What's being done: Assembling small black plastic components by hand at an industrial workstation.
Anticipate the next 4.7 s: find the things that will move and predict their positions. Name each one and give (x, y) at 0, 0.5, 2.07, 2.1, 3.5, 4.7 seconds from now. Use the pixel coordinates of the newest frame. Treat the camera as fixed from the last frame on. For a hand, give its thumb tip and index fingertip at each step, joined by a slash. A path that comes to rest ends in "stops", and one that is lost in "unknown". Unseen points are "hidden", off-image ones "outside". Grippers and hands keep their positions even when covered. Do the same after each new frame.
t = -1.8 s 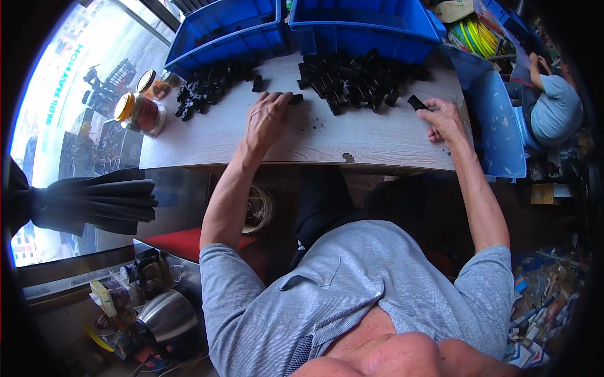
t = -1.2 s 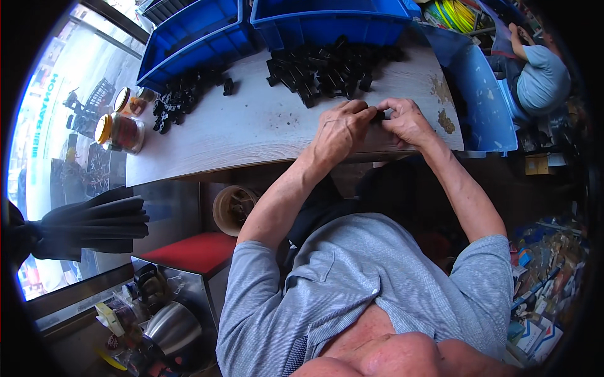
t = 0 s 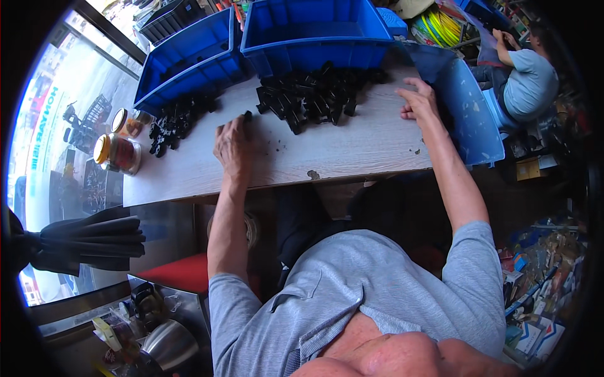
small black plastic insert: (246, 117) (258, 121) hidden hidden hidden hidden
black rectangular plastic housing: hidden (380, 80) (384, 130) (383, 129) hidden hidden
small black plastic insert: hidden hidden hidden hidden (243, 110) (300, 134)
black rectangular plastic housing: hidden hidden hidden hidden (377, 76) (362, 109)
left hand: (244, 131)/(243, 117) (254, 132)/(253, 121) (368, 140)/(376, 126) (368, 141)/(376, 126) (234, 116)/(244, 105) (298, 144)/(296, 132)
right hand: (397, 88)/(403, 80) (380, 88)/(384, 85) (383, 137)/(373, 127) (383, 138)/(373, 127) (379, 78)/(386, 72) (368, 115)/(369, 106)

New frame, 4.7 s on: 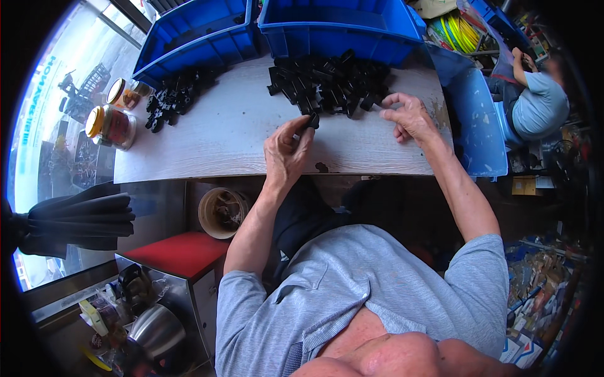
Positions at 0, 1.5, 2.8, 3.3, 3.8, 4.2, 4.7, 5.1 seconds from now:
black rectangular plastic housing: (378, 105) (379, 129) hidden hidden hidden hidden hidden hidden
small black plastic insert: hidden hidden (239, 86) (263, 106) (337, 131) (343, 125) hidden hidden
black rectangular plastic housing: hidden hidden (375, 103) (367, 121) (368, 122) (352, 135) (357, 134) (356, 134)
left hand: (310, 132)/(308, 118) (363, 147)/(373, 130) (232, 94)/(234, 84) (260, 113)/(259, 99) (333, 141)/(333, 126) (342, 136)/(341, 121) (342, 146)/(351, 132) (342, 151)/(350, 135)
right hand: (384, 112)/(385, 103) (377, 139)/(374, 129) (374, 108)/(376, 101) (377, 122)/(382, 119) (364, 127)/(373, 125) (359, 130)/(366, 135) (362, 142)/(358, 129) (356, 143)/(351, 131)

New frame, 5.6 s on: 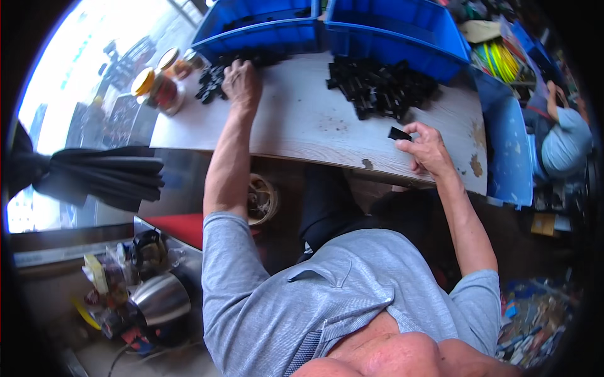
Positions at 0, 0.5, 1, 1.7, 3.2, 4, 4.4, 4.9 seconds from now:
black rectangular plastic housing: (399, 135) (458, 114) hidden hidden hidden hidden hidden hidden
small black plastic insert: hidden hidden (290, 83) (309, 113) hidden hidden hidden hidden
black rectangular plastic housing: hidden hidden hidden (416, 118) (418, 140) (475, 120) hidden hidden
left hand: (249, 69)/(248, 66) (275, 86)/(279, 75) (289, 89)/(294, 77) (302, 121)/(302, 111) (400, 152)/(414, 134) (266, 73)/(265, 73) (300, 93)/(301, 87) (299, 89)/(297, 79)
right hand: (399, 142)/(404, 134) (457, 118)/(459, 119) (430, 98)/(435, 95) (419, 124)/(424, 118) (415, 148)/(412, 138) (472, 114)/(475, 116) (431, 109)/(432, 92) (423, 104)/(426, 99)

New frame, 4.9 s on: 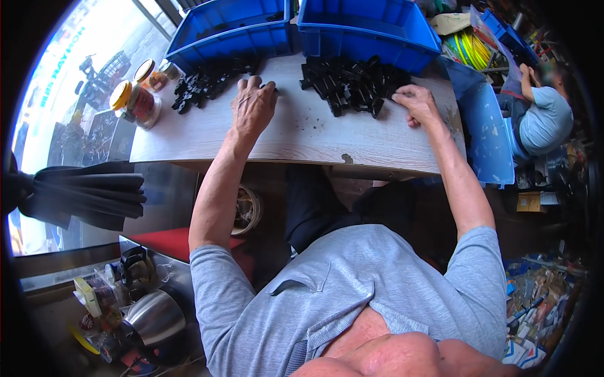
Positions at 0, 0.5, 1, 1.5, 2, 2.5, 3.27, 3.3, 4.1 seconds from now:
small black plastic insert: (274, 90) (263, 85) (335, 117) hidden hidden hidden hidden hidden hidden
black rectangular plastic housing: (391, 96) (392, 99) (388, 122) (389, 134) (389, 135) (384, 128) hidden hidden hidden
left hand: (271, 93)/(269, 84) (266, 85)/(264, 81) (330, 122)/(334, 110) (373, 139)/(386, 128) (377, 140)/(389, 130) (340, 113)/(345, 96) (261, 78)/(260, 69) (262, 78)/(261, 70) (270, 80)/(269, 71)
right hand: (395, 96)/(397, 92) (392, 105)/(399, 100) (392, 131)/(395, 124) (391, 142)/(386, 131) (390, 142)/(385, 133) (390, 136)/(392, 129) (415, 92)/(418, 77) (413, 91)/(415, 76) (401, 98)/(406, 92)

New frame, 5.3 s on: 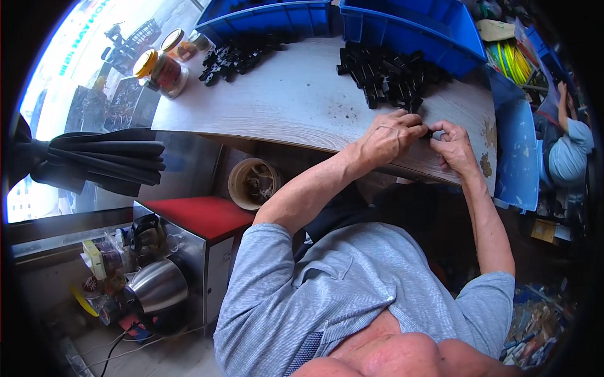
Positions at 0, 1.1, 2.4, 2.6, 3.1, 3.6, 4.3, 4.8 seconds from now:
black rectangular plastic housing: (429, 134) (493, 111) hidden hidden hidden hidden hidden hidden
small black plastic insert: hidden hidden (304, 92) (306, 92) (310, 94) (385, 115) hidden hidden
black rectangular plastic housing: hidden hidden (450, 99) (448, 101) (448, 105) (448, 111) (436, 135) (430, 133)
left hand: (411, 138)/(426, 126) (272, 55)/(275, 47) (297, 100)/(301, 89) (299, 101)/(303, 89) (302, 104)/(307, 89) (372, 123)/(380, 109) (416, 141)/(434, 128) (413, 146)/(427, 127)
right hand: (432, 141)/(430, 130) (489, 110)/(493, 110) (454, 99)/(455, 105) (454, 101)/(457, 106) (452, 107)/(454, 107) (447, 119)/(453, 113) (432, 143)/(428, 131) (430, 141)/(426, 130)

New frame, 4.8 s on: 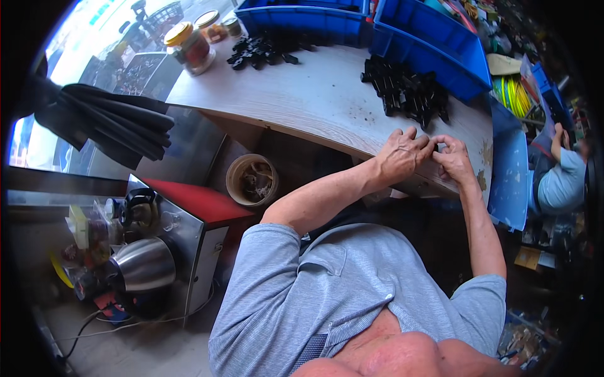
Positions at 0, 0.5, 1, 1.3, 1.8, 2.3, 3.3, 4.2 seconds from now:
black rectangular plastic housing: (435, 147) (470, 130) hidden hidden hidden hidden hidden hidden
small black plastic insert: (291, 59) (296, 62) (303, 62) (301, 60) (361, 95) hidden hidden hidden
black rectangular plastic housing: hidden hidden (443, 117) (443, 115) (440, 123) (429, 148) (434, 149) (484, 139)
left hand: (420, 156)/(434, 141) (308, 61)/(295, 52) (298, 65)/(298, 62) (300, 63)/(299, 58) (353, 102)/(359, 91) (415, 147)/(426, 139) (417, 157)/(431, 144) (272, 65)/(273, 50)
right hand: (434, 154)/(432, 144) (467, 133)/(470, 135) (446, 113)/(447, 118) (442, 118)/(444, 120) (439, 131)/(445, 126) (431, 154)/(429, 145) (430, 155)/(429, 146) (484, 134)/(485, 137)

